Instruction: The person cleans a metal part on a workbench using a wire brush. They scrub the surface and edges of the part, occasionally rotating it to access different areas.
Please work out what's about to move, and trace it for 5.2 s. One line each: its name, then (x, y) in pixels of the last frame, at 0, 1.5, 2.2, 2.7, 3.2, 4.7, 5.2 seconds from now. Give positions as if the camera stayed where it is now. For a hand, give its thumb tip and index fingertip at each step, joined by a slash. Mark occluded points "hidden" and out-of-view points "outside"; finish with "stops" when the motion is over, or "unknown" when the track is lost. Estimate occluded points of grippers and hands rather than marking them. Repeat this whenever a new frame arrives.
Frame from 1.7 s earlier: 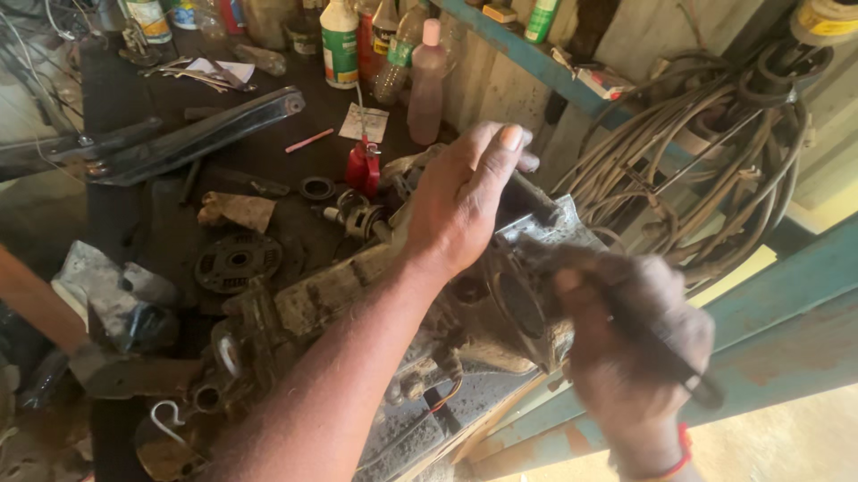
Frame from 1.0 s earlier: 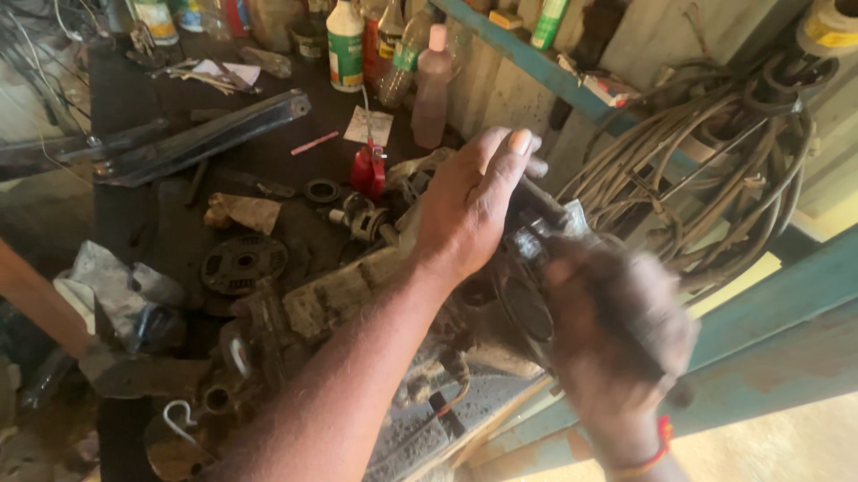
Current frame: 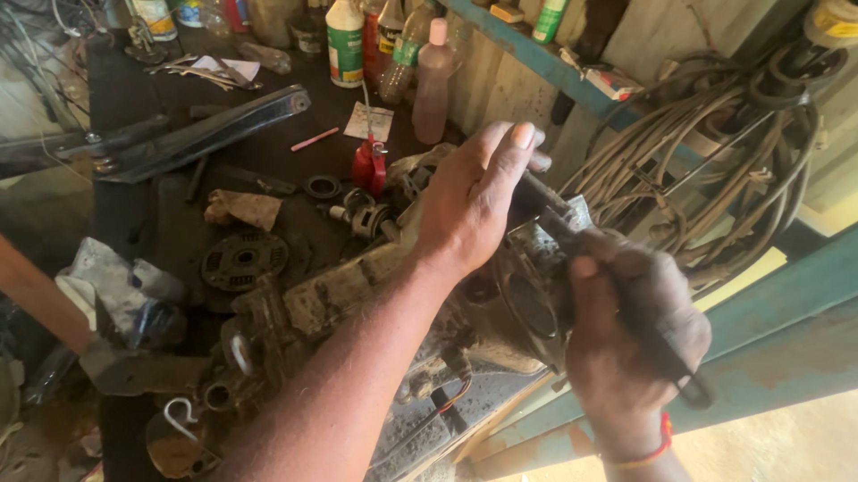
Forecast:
flat metal scraper blade: (639, 319) (624, 335) (611, 208) (599, 218) (668, 306) (679, 231) (591, 195)
right hand: (583, 253)/(592, 252) (546, 302)/(551, 276) (550, 242)/(574, 249) (540, 240)/(566, 252) (594, 319)/(591, 316) (609, 254)/(635, 265) (558, 239)/(553, 241)

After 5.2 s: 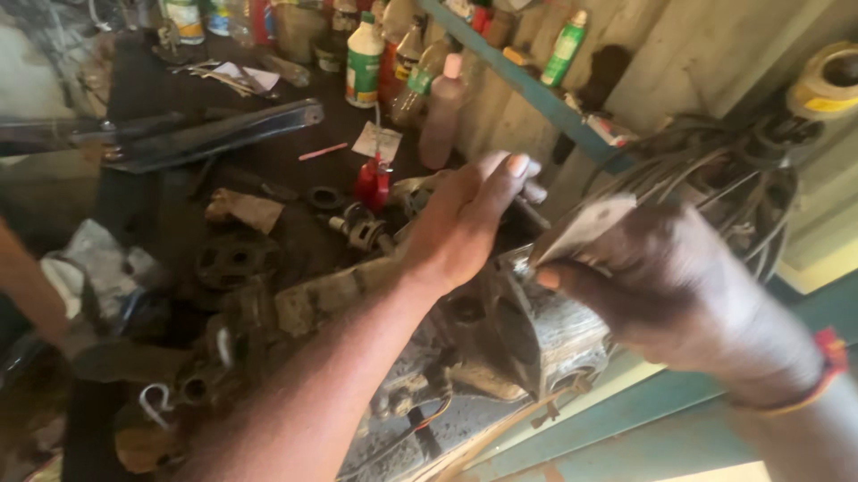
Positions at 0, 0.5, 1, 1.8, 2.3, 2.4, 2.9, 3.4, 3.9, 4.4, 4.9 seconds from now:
flat metal scraper blade: (579, 230) (556, 214) (573, 219) (600, 220) (622, 279) (646, 283) (758, 452) (618, 420) (593, 374) (627, 352) (716, 301)
left hand: (512, 160)/(534, 178) (510, 159)/(533, 181) (512, 160)/(534, 173) (514, 163)/(538, 175) (522, 160)/(540, 172) (519, 163)/(536, 173) (521, 161)/(539, 173) (530, 168)/(539, 170) (518, 168)/(536, 169) (528, 163)/(542, 166) (529, 168)/(542, 170)
right hand: (546, 268)/(541, 269) (539, 268)/(524, 252) (537, 264)/(522, 242) (564, 273)/(556, 267) (563, 294)/(555, 292) (596, 318)/(601, 314) (678, 434)/(669, 425) (599, 435)/(598, 406) (561, 339)/(556, 338) (615, 326)/(583, 309) (654, 269)/(654, 260)

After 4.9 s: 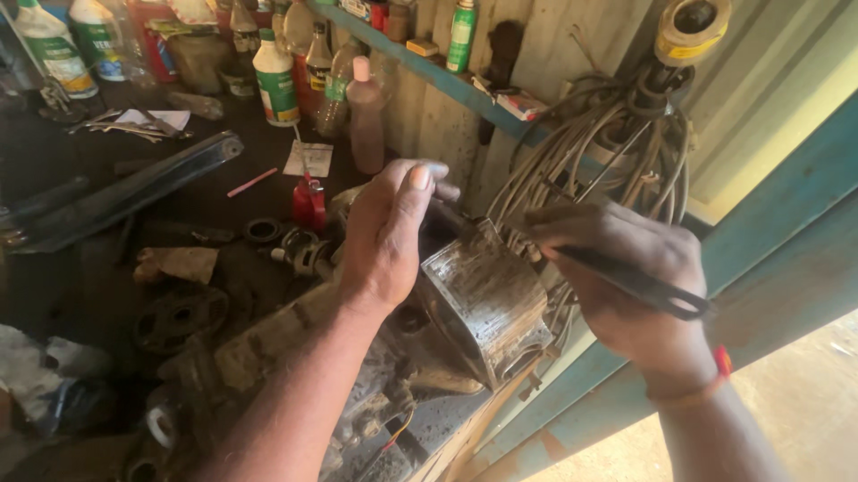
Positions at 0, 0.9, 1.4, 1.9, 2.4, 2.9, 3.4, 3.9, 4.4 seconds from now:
flat metal scraper blade: (610, 268) (556, 235) (635, 363) (641, 318) (639, 327) (616, 329) (637, 326) (631, 349) (521, 397)
left hand: (419, 175)/(441, 170) (420, 169)/(446, 169) (433, 179)/(444, 169) (445, 184)/(451, 183) (439, 181)/(449, 177) (442, 183)/(448, 178) (439, 185)/(448, 181) (483, 204)/(469, 190) (597, 294)/(568, 262)
right hand: (554, 248)/(550, 241) (517, 250)/(532, 250) (577, 341)/(573, 330) (596, 323)/(608, 311) (596, 325)/(597, 321) (563, 335)/(574, 327) (584, 319)/(594, 316) (579, 362)/(586, 341) (521, 430)/(527, 387)

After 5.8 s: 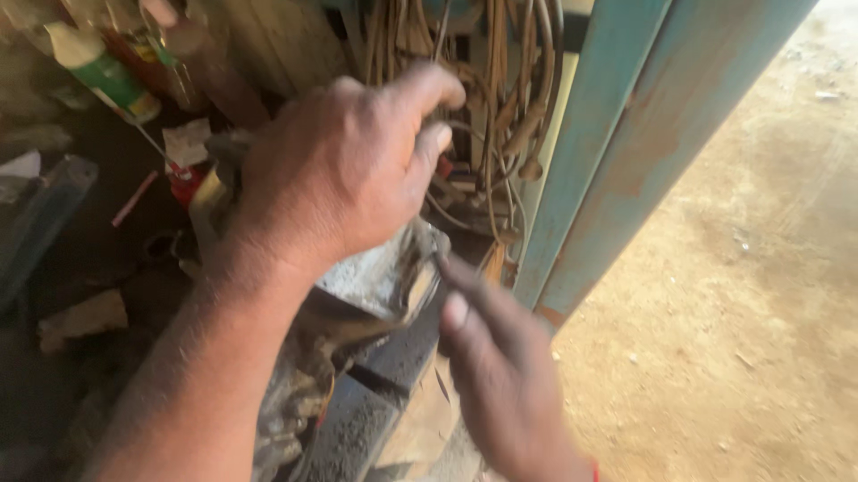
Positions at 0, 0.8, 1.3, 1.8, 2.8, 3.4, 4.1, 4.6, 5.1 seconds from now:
flat metal scraper blade: (453, 288) (447, 281) (445, 283) (400, 332) (375, 268) (358, 285) (366, 307) (493, 279) (468, 280)
left hand: (448, 136)/(444, 107) (441, 121)/(436, 96) (444, 116)/(448, 92) (440, 108)/(442, 82) (440, 107)/(443, 88) (430, 111)/(446, 100) (432, 102)/(439, 94) (439, 117)/(446, 95) (439, 118)/(441, 96)
right hand: (451, 314)/(438, 275) (453, 306)/(438, 272) (446, 305)/(433, 273) (394, 356)/(393, 306) (403, 270)/(410, 263) (412, 268)/(383, 259) (409, 287)/(381, 290) (497, 300)/(510, 242) (466, 288)/(456, 239)

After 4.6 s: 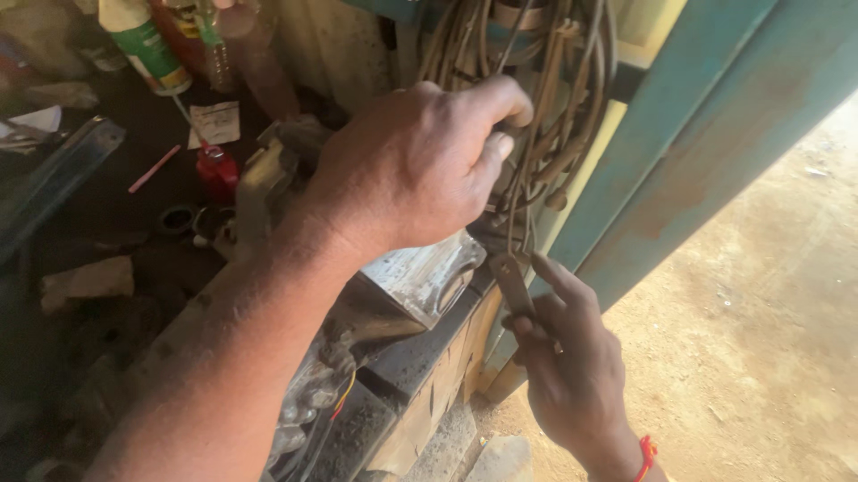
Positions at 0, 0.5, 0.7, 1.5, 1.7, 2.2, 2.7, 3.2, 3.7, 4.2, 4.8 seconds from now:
flat metal scraper blade: (520, 297) (505, 295) (493, 294) (536, 299) (518, 291) (510, 276) (492, 267) (483, 256) (483, 252) (488, 262) (465, 253)
left hand: (510, 133)/(517, 114) (507, 135)/(512, 114) (513, 127)/(519, 102) (517, 137)/(518, 116) (516, 136)/(519, 120) (507, 137)/(515, 117) (508, 134)/(515, 127) (510, 130)/(514, 116) (513, 136)/(525, 112) (506, 130)/(515, 109) (499, 122)/(508, 99)
right hand: (522, 318)/(542, 263) (501, 302)/(499, 253) (495, 318)/(484, 265) (525, 313)/(525, 267) (510, 298)/(497, 264) (517, 296)/(498, 254) (508, 285)/(492, 265) (495, 274)/(472, 242) (494, 269)/(474, 241) (490, 272)/(484, 236) (476, 271)/(473, 226)

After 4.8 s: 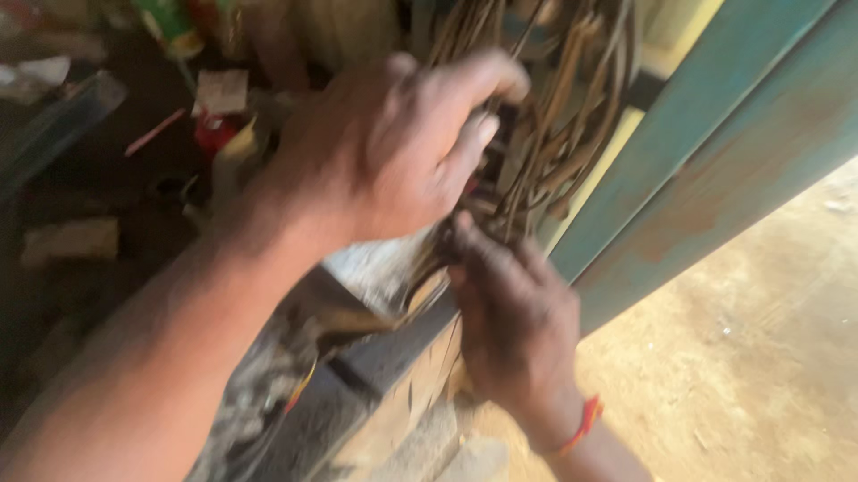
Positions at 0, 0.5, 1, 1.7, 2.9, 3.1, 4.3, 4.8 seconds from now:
flat metal scraper blade: (453, 254) (460, 242) (453, 262) (444, 231) (470, 307) (473, 286) (488, 292) (477, 303)
left hand: (502, 118)/(516, 94) (503, 109)/(515, 85) (447, 3)/outside outside outside outside outside outside/(453, 11)
right hand: (462, 275)/(464, 226) (458, 254)/(462, 205) (456, 276)/(446, 222) (458, 254)/(448, 196) (464, 320)/(469, 279) (488, 302)/(477, 276) (472, 271)/(459, 254) (450, 285)/(449, 275)

